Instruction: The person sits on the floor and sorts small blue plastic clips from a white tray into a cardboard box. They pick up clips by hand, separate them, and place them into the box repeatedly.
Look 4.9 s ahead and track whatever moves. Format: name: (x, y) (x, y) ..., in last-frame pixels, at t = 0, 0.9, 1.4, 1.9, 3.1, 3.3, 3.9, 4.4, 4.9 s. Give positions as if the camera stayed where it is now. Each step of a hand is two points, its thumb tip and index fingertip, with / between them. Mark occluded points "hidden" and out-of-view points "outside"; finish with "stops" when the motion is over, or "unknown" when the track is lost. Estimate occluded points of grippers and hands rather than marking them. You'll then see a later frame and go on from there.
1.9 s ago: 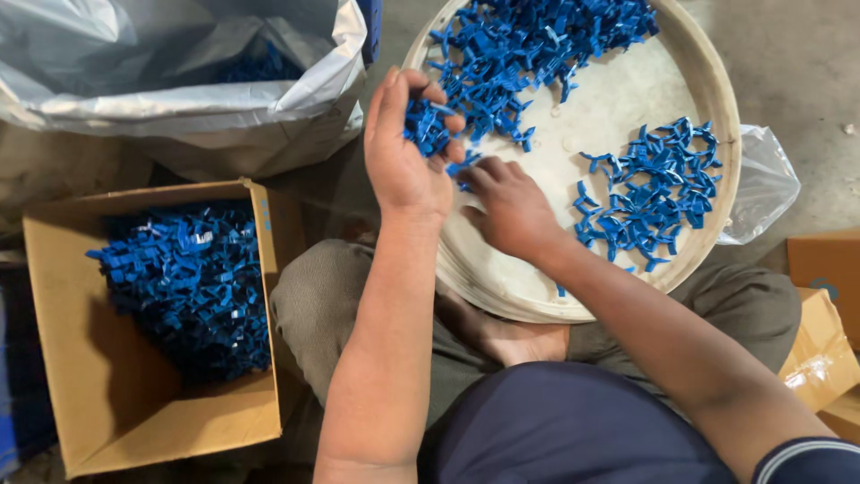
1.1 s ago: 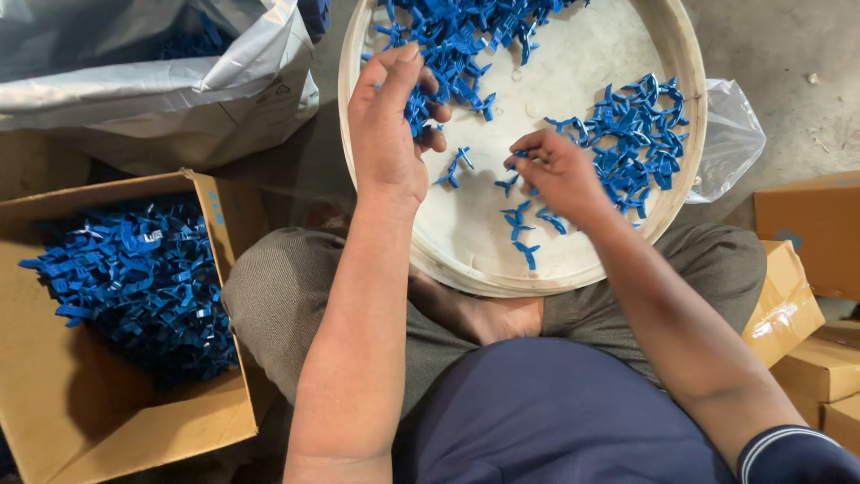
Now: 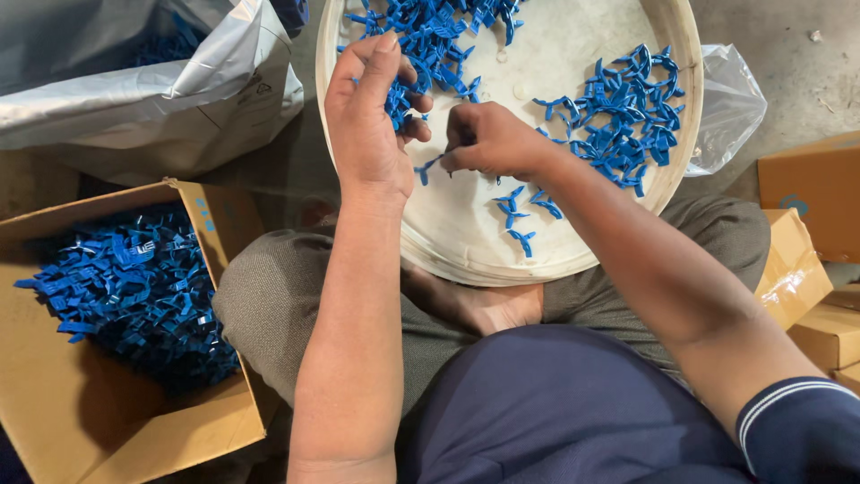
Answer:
handful of blue plastic clips: (399, 102) (472, 136) (305, 131) outside hidden hidden hidden hidden hidden
small pile of blue plastic clips: (623, 118) (623, 118) (623, 118) (623, 118) (648, 88) (607, 110) stops
left hand: (385, 48)/(395, 53) (474, 89)/(477, 91) (537, 128)/(546, 135) outside (512, 162)/(479, 113) (536, 136)/(498, 99) (437, 107)/(427, 60) (457, 223)/(475, 208) (423, 191)/(419, 175)
right hand: (450, 166)/(459, 151) (523, 143)/(520, 140) unknown

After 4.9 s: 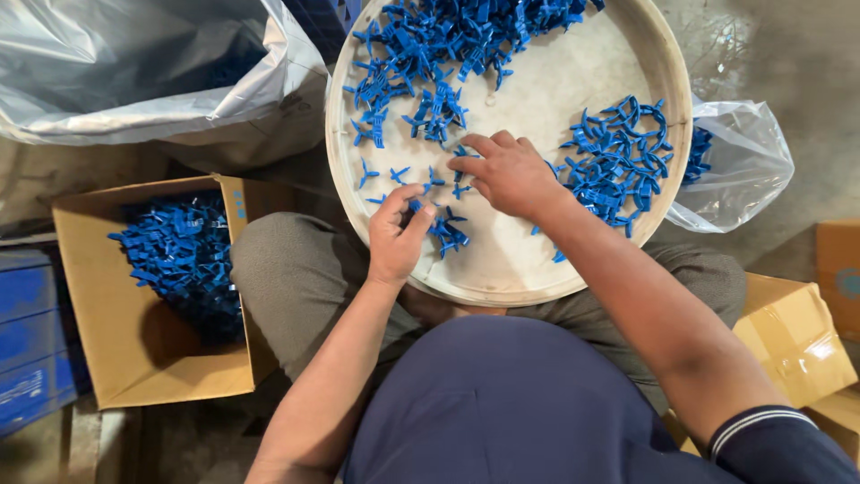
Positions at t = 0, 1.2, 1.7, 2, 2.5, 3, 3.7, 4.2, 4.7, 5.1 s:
handful of blue plastic clips: hidden hidden (421, 205) (427, 199) (450, 208) (383, 196) (426, 209) (437, 217) (464, 223) (433, 227)
left hand: (432, 209)/(431, 194) (490, 229)/(496, 234) (414, 189)/(425, 186) (455, 191)/(452, 196) (468, 191)/(470, 205) (388, 162)/(380, 159) (438, 185)/(441, 189) (444, 181)/(440, 200) (492, 221)/(483, 232) (447, 194)/(446, 202)
right hand: (479, 183)/(459, 164) (526, 219)/(536, 189) (465, 187)/(464, 172) (476, 199)/(481, 186) (494, 196)/(503, 192) (422, 174)/(432, 163) (528, 182)/(538, 166) (500, 183)/(508, 174) (499, 182)/(497, 192) (541, 162)/(556, 154)

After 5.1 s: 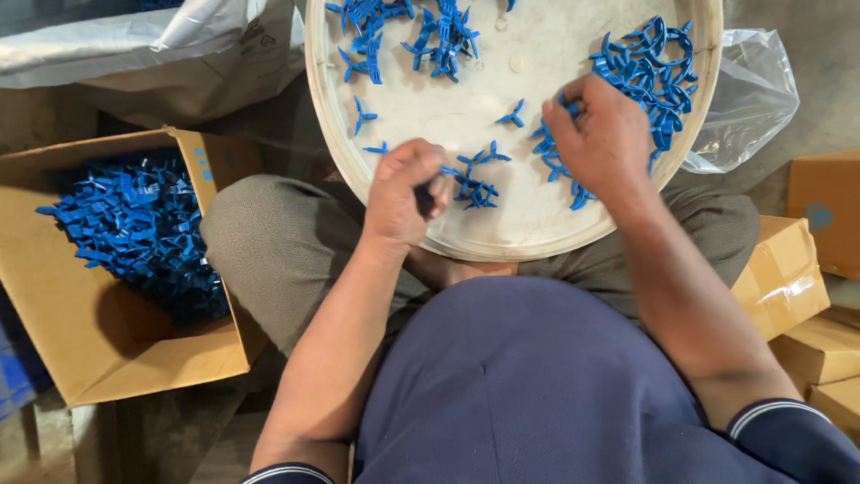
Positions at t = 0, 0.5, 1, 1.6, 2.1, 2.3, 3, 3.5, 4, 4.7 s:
handful of blue plastic clips: (425, 196) (424, 187) (423, 185) (429, 184) (448, 173) (447, 177) (313, 163) (360, 155) (335, 149) (336, 156)
left hand: (440, 158)/(438, 167) (432, 157)/(422, 164) (433, 151)/(426, 157) (438, 146)/(437, 151) (478, 158)/(474, 167) (438, 133)/(459, 155) (279, 123)/(290, 124) (327, 105)/(351, 110) (313, 114)/(321, 112) (302, 118)/(313, 122)
right hand: (540, 116)/(556, 107) (482, 210)/(488, 195) (490, 193)/(501, 185) (520, 181)/(529, 172) (481, 181)/(488, 173) (485, 167)/(481, 143) (403, 170)/(390, 154) (409, 131)/(405, 111) (406, 172)/(414, 150) (386, 152)/(370, 114)

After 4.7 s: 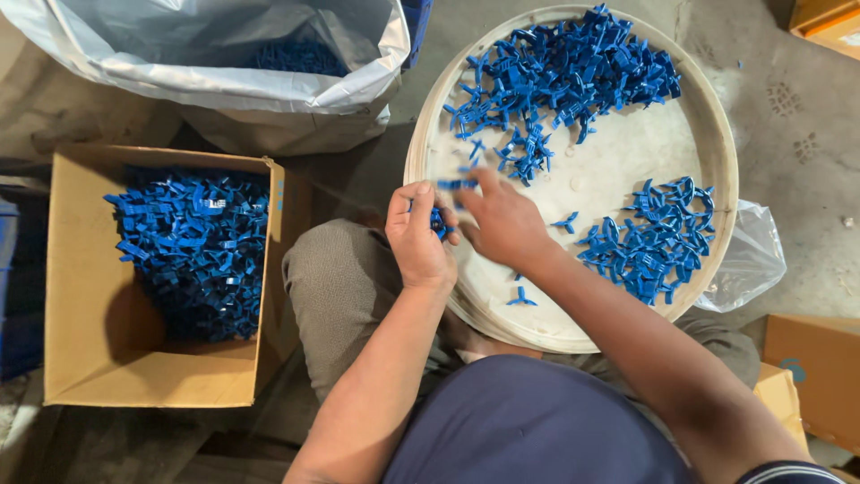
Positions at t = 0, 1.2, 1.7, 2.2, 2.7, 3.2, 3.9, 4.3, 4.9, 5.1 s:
handful of blue plastic clips: (438, 222) (448, 224) (460, 229) (467, 243) (470, 236) (466, 237) (484, 242) (489, 246) (470, 233) (468, 234)
left hand: (425, 186)/(429, 191) (448, 188)/(449, 193) (443, 192)/(460, 194) (476, 211)/(471, 217) (485, 206)/(481, 210) (479, 205)/(477, 206) (506, 219)/(506, 223) (509, 226)/(506, 234) (485, 209)/(483, 211) (486, 208)/(480, 208)
right hand: (465, 230)/(463, 198) (475, 173)/(479, 173) (515, 177)/(518, 154) (532, 217)/(529, 207) (535, 221)/(532, 209) (493, 234)/(506, 203) (527, 260)/(528, 236) (514, 253)/(514, 230) (508, 202)/(514, 204) (494, 202)/(506, 205)

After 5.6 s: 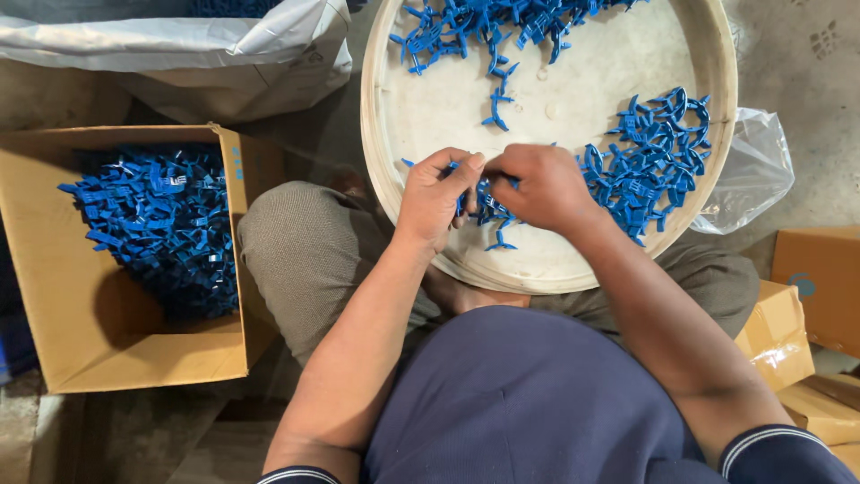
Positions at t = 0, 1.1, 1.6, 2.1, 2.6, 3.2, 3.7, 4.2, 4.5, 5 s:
handful of blue plastic clips: (458, 191) (449, 186) (443, 181) (447, 176) (439, 168) (441, 178) (446, 178) (452, 190) (456, 193) (459, 194)
left hand: (470, 156)/(473, 165) (455, 146)/(455, 150) (470, 153)/(465, 159) (465, 145)/(462, 147) (461, 143)/(456, 146) (448, 140)/(449, 147) (437, 131)/(458, 146) (464, 148)/(462, 158) (477, 159)/(470, 165) (483, 165)/(477, 167)
right hand: (501, 174)/(496, 170) (497, 127)/(512, 115) (503, 211)/(502, 197) (514, 111)/(522, 80) (550, 150)/(579, 129) (535, 144)/(553, 131) (505, 157)/(509, 134) (511, 242)/(495, 228) (509, 231)/(509, 224) (510, 224)/(512, 216)

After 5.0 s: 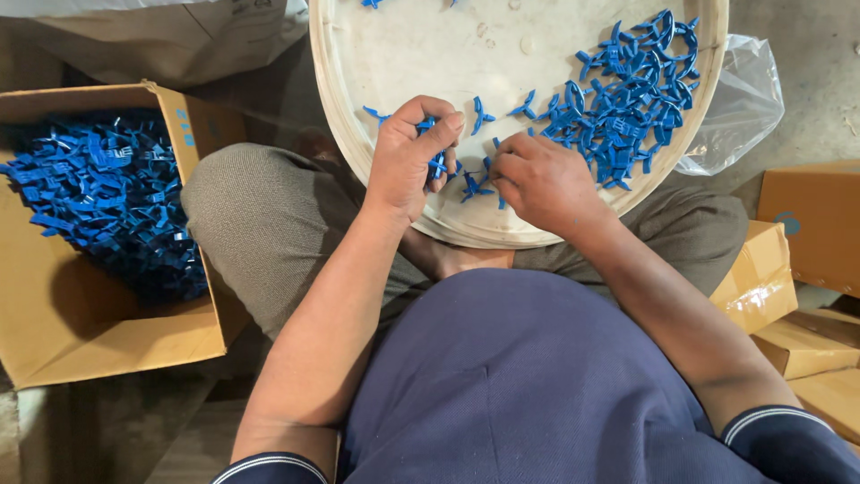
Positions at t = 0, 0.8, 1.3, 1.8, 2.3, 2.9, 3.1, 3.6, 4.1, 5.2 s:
handful of blue plastic clips: (434, 155) (441, 164) (478, 178) (489, 197) (486, 208) (368, 114) (87, 17) hidden hidden hidden
small pile of blue plastic clips: (625, 104) (625, 104) (625, 104) (625, 104) (625, 104) (625, 104) (625, 104) (625, 104) (625, 104) (641, 122)
left hand: (458, 119)/(452, 123) (462, 135)/(456, 134) (499, 161)/(496, 165) (507, 168)/(501, 180) (504, 174)/(498, 184) (346, 52)/(358, 70) outside outside (474, 163)/(440, 100) (562, 226)/(553, 130)
right hand: (496, 184)/(497, 175) (497, 173)/(494, 162) (528, 179)/(532, 155) (543, 194)/(558, 185) (563, 191)/(569, 174) (529, 193)/(528, 172) (535, 203)/(536, 186) (546, 210)/(551, 200) (651, 134)/(655, 116) (666, 123)/(673, 106)

